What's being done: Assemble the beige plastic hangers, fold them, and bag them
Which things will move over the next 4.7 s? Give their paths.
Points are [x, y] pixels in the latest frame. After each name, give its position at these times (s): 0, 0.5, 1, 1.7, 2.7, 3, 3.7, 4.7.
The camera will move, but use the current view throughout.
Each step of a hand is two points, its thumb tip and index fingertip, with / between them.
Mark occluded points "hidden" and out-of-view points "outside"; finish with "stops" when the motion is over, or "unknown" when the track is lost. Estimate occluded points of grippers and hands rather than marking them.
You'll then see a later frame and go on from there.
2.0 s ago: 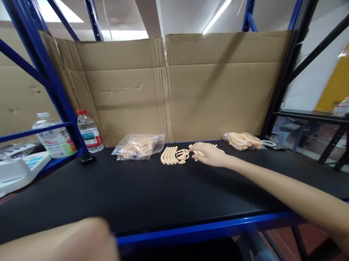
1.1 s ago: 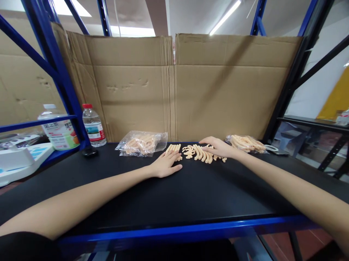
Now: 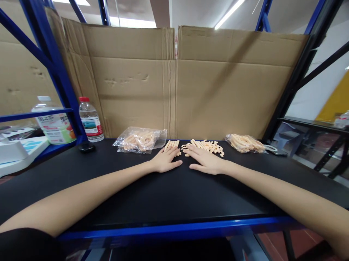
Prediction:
beige plastic hanger arm: hidden hidden hidden hidden [166, 149] [167, 149] [166, 149] [182, 163]
beige plastic hanger hook: hidden hidden hidden hidden [190, 145] [190, 145] [191, 145] [194, 160]
right hand: [191, 167]/[185, 152] [192, 157]/[188, 146] [195, 152]/[193, 153] [196, 150]/[196, 153] [198, 154]/[195, 155] [199, 151]/[197, 153] [191, 146]/[189, 148] [195, 158]/[193, 158]

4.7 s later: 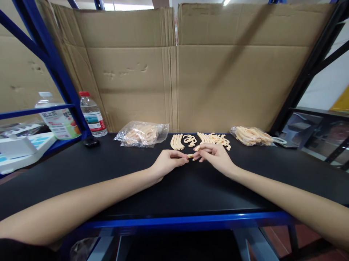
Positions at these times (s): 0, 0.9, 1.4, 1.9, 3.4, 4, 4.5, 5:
beige plastic hanger arm: [184, 156] [183, 150] [179, 151] [180, 159] [177, 152] [179, 150] [175, 147] [175, 147]
beige plastic hanger hook: [197, 153] [206, 129] [198, 151] [199, 148] [202, 150] [195, 149] [190, 149] [190, 148]
left hand: [188, 161]/[189, 159] [183, 154]/[184, 154] [191, 160]/[187, 155] [193, 163]/[189, 163] [192, 161]/[185, 157] [194, 162]/[188, 156] [192, 158]/[189, 154] [192, 159]/[188, 154]
right hand: [198, 150]/[196, 150] [204, 144]/[203, 135] [198, 154]/[198, 155] [196, 157]/[198, 158] [194, 157]/[198, 158] [193, 157]/[192, 156] [203, 147]/[198, 143] [203, 144]/[199, 146]

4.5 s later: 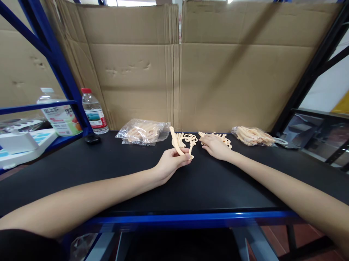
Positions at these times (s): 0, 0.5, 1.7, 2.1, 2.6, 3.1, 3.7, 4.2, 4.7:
beige plastic hanger arm: [177, 146] [177, 145] [177, 146] [178, 149] [177, 150] [174, 144] [178, 156] [178, 156] [178, 153]
beige plastic hanger arm: [202, 136] [202, 138] [204, 140] [203, 144] [200, 147] [206, 143] [209, 159] [209, 157] [206, 156]
left hand: [193, 157]/[190, 153] [194, 157]/[189, 152] [195, 161]/[191, 156] [195, 162]/[191, 158] [194, 164]/[190, 160] [190, 154]/[184, 151] [174, 154]/[171, 153] [173, 157]/[173, 158] [182, 157]/[186, 149]
right hand: [203, 146]/[199, 142] [204, 143]/[200, 145] [197, 156]/[197, 151] [196, 159]/[194, 154] [195, 165]/[194, 160] [198, 150]/[200, 146] [214, 162]/[215, 158] [212, 159]/[215, 158] [211, 157]/[213, 157]

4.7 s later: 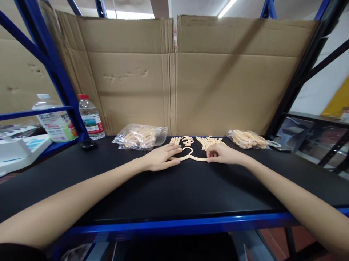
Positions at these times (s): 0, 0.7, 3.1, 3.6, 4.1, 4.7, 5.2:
beige plastic hanger hook: hidden hidden [189, 139] [189, 139] [189, 139] [187, 139] [192, 127]
clear plastic bag of beige hangers: [140, 136] [140, 136] [140, 136] [140, 136] [140, 136] [131, 137] [130, 140]
left hand: [179, 162]/[183, 154] [176, 146]/[180, 139] unknown
right hand: [208, 161]/[210, 161] [207, 159]/[209, 160] [208, 158]/[209, 159] [207, 158]/[209, 159] [200, 144]/[198, 144] [191, 141]/[187, 143] [195, 129]/[192, 129]

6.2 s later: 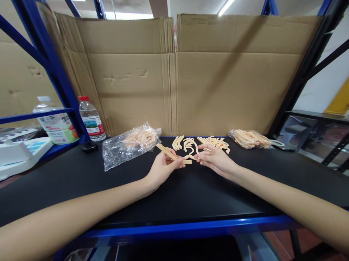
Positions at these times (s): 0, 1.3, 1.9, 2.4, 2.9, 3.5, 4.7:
beige plastic hanger arm: [172, 154] [175, 165] [174, 161] [174, 154] [169, 154] [169, 154] [171, 158]
beige plastic hanger hook: [195, 147] [196, 153] [198, 153] [196, 151] [183, 153] [188, 154] [185, 155]
left hand: [185, 158]/[176, 155] [192, 170]/[184, 170] [193, 170]/[184, 167] [191, 165]/[183, 161] [191, 162]/[188, 162] [191, 165]/[189, 162] [192, 169]/[187, 165]
right hand: [198, 155]/[197, 150] [193, 165]/[196, 165] [192, 163]/[195, 164] [190, 163]/[193, 164] [204, 144]/[202, 143] [206, 138]/[204, 139] [194, 162]/[191, 148]

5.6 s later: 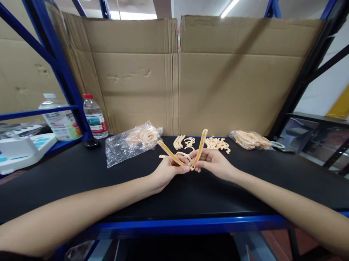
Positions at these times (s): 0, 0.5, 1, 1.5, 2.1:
beige plastic hanger arm: [173, 156] [172, 153] [169, 148] [172, 149] [175, 157]
beige plastic hanger hook: [185, 155] [188, 151] [191, 138] [191, 136] [189, 147]
beige plastic hanger arm: [201, 149] [202, 150] [210, 150] [208, 155] [206, 159]
left hand: [193, 171]/[189, 166] [192, 165]/[187, 163] [180, 151]/[176, 150] [168, 149]/[168, 146] [169, 161]/[168, 160]
right hand: [194, 165]/[191, 159] [190, 168]/[192, 162] [209, 153]/[209, 148] [212, 160]/[215, 155] [210, 165]/[215, 162]

